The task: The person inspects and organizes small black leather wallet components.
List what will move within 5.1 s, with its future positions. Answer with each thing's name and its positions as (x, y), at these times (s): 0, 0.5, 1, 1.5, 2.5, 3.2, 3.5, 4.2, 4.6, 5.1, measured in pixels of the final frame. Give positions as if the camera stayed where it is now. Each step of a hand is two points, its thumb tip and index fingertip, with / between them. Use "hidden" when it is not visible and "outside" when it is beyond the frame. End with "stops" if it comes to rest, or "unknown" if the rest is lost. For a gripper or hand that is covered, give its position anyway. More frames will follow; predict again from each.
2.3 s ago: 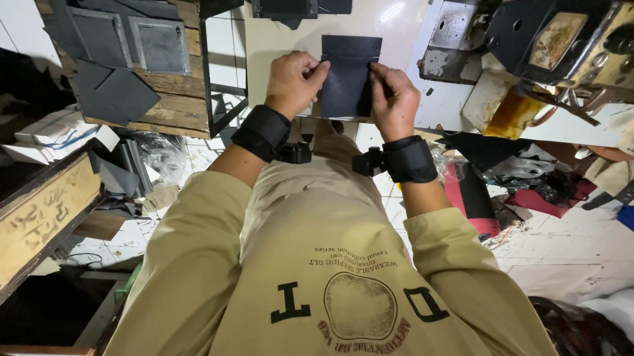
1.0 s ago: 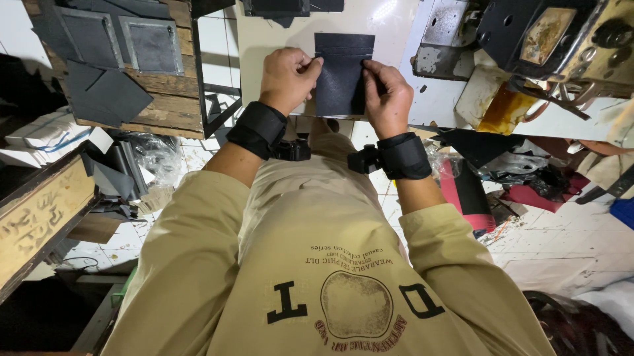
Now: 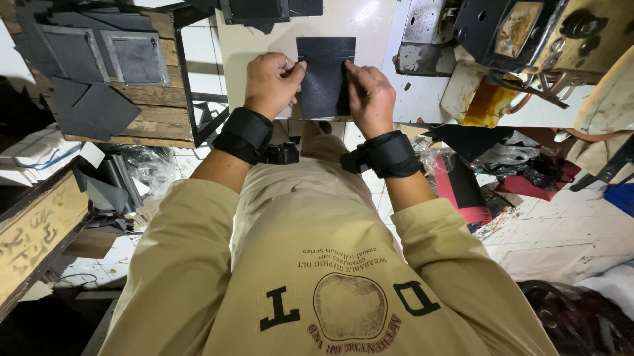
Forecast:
black leather card holder with white backing: (325, 77) (325, 79) (329, 80) (330, 78) (328, 83) (323, 74) (322, 72) (319, 78) (308, 122) (221, 188)
left hand: (306, 65)/(300, 77) (307, 67)/(293, 80) (300, 96)/(298, 76) (311, 103)/(310, 68) (307, 94)/(308, 70) (311, 111)/(306, 65) (305, 106)/(302, 58) (305, 70)/(302, 35) (291, 120)/(278, 85) (150, 202)/(127, 195)
right hand: (351, 78)/(348, 62) (355, 80)/(352, 67) (357, 86)/(355, 71) (351, 92)/(352, 67) (349, 90)/(346, 72) (318, 115)/(342, 57) (334, 105)/(374, 54) (360, 103)/(378, 73) (349, 107)/(352, 101) (274, 156)/(275, 144)

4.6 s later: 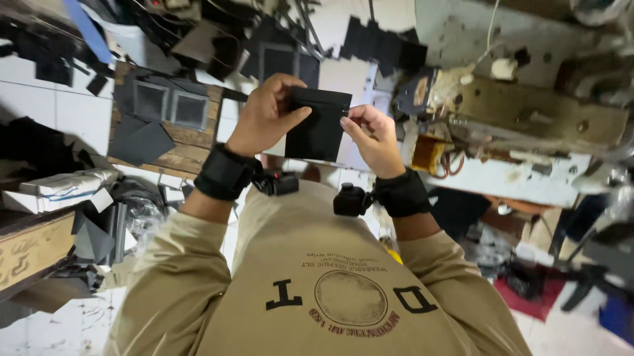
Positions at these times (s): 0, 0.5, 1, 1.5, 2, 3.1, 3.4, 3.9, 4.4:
black leather card holder with white backing: (317, 125) (269, 116) (236, 138) (222, 153) (225, 156) (235, 165) (239, 160) (235, 146) (229, 122)
left hand: (308, 114)/(305, 92) (228, 118)/(221, 106) (195, 148)/(184, 135) (200, 157)/(169, 125) (202, 158)/(177, 118) (217, 156)/(213, 140) (214, 155)/(211, 138) (209, 146)/(189, 108) (194, 127)/(180, 108)
right hand: (343, 123)/(344, 121) (302, 99)/(304, 91) (270, 111)/(267, 102) (255, 114)/(254, 106) (252, 117)/(251, 112) (242, 131)/(244, 128) (251, 129)/(249, 122) (250, 115)/(255, 115) (256, 107)/(248, 67)

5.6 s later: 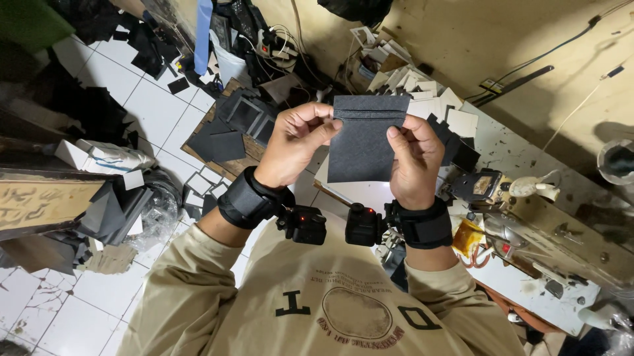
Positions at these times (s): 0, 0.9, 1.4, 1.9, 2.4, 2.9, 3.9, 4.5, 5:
black leather card holder with white backing: (365, 138) (356, 135) (356, 138) (361, 138) (361, 131) (344, 121) (300, 164) (173, 215) (186, 222)
left hand: (335, 127)/(336, 115) (328, 119)/(333, 109) (329, 121)/(335, 113) (337, 130)/(340, 116) (339, 149)/(336, 132) (339, 158)/(342, 127) (271, 177)/(253, 143) (161, 232)/(134, 231) (163, 246)/(151, 246)
right hand: (391, 131)/(392, 120) (401, 127)/(401, 116) (399, 128)/(397, 123) (390, 131)/(393, 128) (379, 132)/(374, 126) (354, 154)/(355, 136) (327, 163)/(336, 124) (353, 170)/(358, 145) (368, 170)/(367, 177)

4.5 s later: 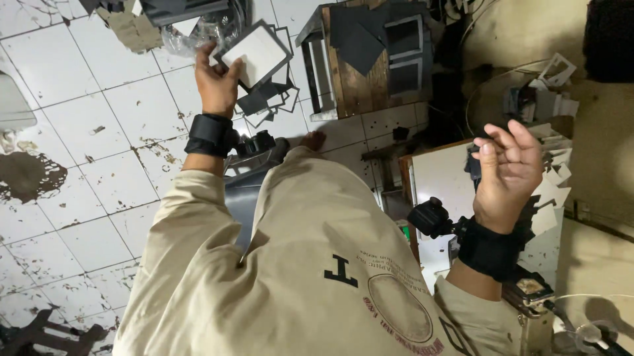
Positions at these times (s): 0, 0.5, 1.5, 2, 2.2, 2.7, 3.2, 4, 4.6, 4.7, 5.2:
black leather card holder with white backing: (255, 56) (256, 73) hidden hidden hidden hidden hidden hidden hidden hidden hidden
black T-shaped leather card slot piece: hidden hidden hidden (536, 168) (536, 168) (551, 174) (534, 185) (439, 176) (438, 171) stops
left hand: (239, 63)/(214, 42) (224, 78)/(213, 70) (489, 127)/(493, 117) (522, 161)/(555, 153) (525, 153)/(546, 153) (559, 157)/(590, 159) (569, 170)/(600, 164) (470, 178)/(489, 178) (436, 82)/(446, 70) (402, 70)/(409, 57) (323, 50)/(322, 39)
right hand: (485, 144)/(512, 124) (486, 154)/(475, 160) (473, 201)/(467, 201) (481, 208)/(476, 209) (484, 215)/(480, 215) (490, 210)/(485, 210) (518, 199)/(546, 213) (500, 207)/(501, 204) (458, 201)/(459, 198) (455, 195)/(455, 192) (450, 182)/(448, 180)

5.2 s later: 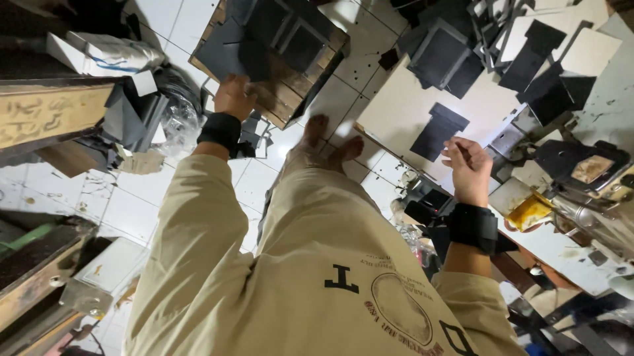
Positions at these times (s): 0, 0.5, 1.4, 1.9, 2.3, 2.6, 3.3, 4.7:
black rectangular leather panel with glued edges: (302, 46) (302, 46) (421, 125) (445, 149) (443, 142) stops
left hand: (256, 91)/(248, 82) (297, 59)/(308, 42) (426, 109)/(427, 105) (456, 134)/(458, 122) (436, 126)/(428, 126) stops
right hand: (453, 145)/(451, 141) (443, 146)/(442, 143) (460, 155)/(462, 152) (460, 153)/(460, 157) (462, 147)/(469, 143) (463, 148)/(473, 143) (467, 145)/(471, 143) (468, 145)/(472, 136)

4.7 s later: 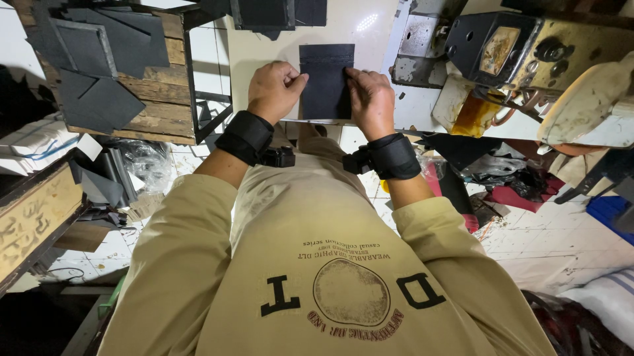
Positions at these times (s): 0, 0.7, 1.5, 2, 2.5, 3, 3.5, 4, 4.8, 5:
black rectangular leather panel with glued edges: (325, 91) (325, 92) (324, 93) (324, 92) (324, 91) (325, 92) (326, 91) (324, 93) (323, 76) (324, 79)
left hand: (307, 77)/(295, 87) (305, 76)/(295, 87) (306, 71)/(293, 86) (305, 70)/(290, 85) (306, 70)/(292, 84) (306, 70)/(292, 83) (305, 100)/(307, 68) (307, 93)/(307, 68) (309, 104)/(304, 55) (308, 105)/(302, 53)
right hand: (351, 83)/(349, 70) (350, 84)/(347, 70) (351, 85)/(347, 71) (351, 86)/(348, 70) (350, 86)/(348, 69) (348, 89)/(348, 69) (347, 93)/(347, 67) (346, 90)/(343, 71) (319, 102)/(343, 47) (329, 105)/(362, 47)

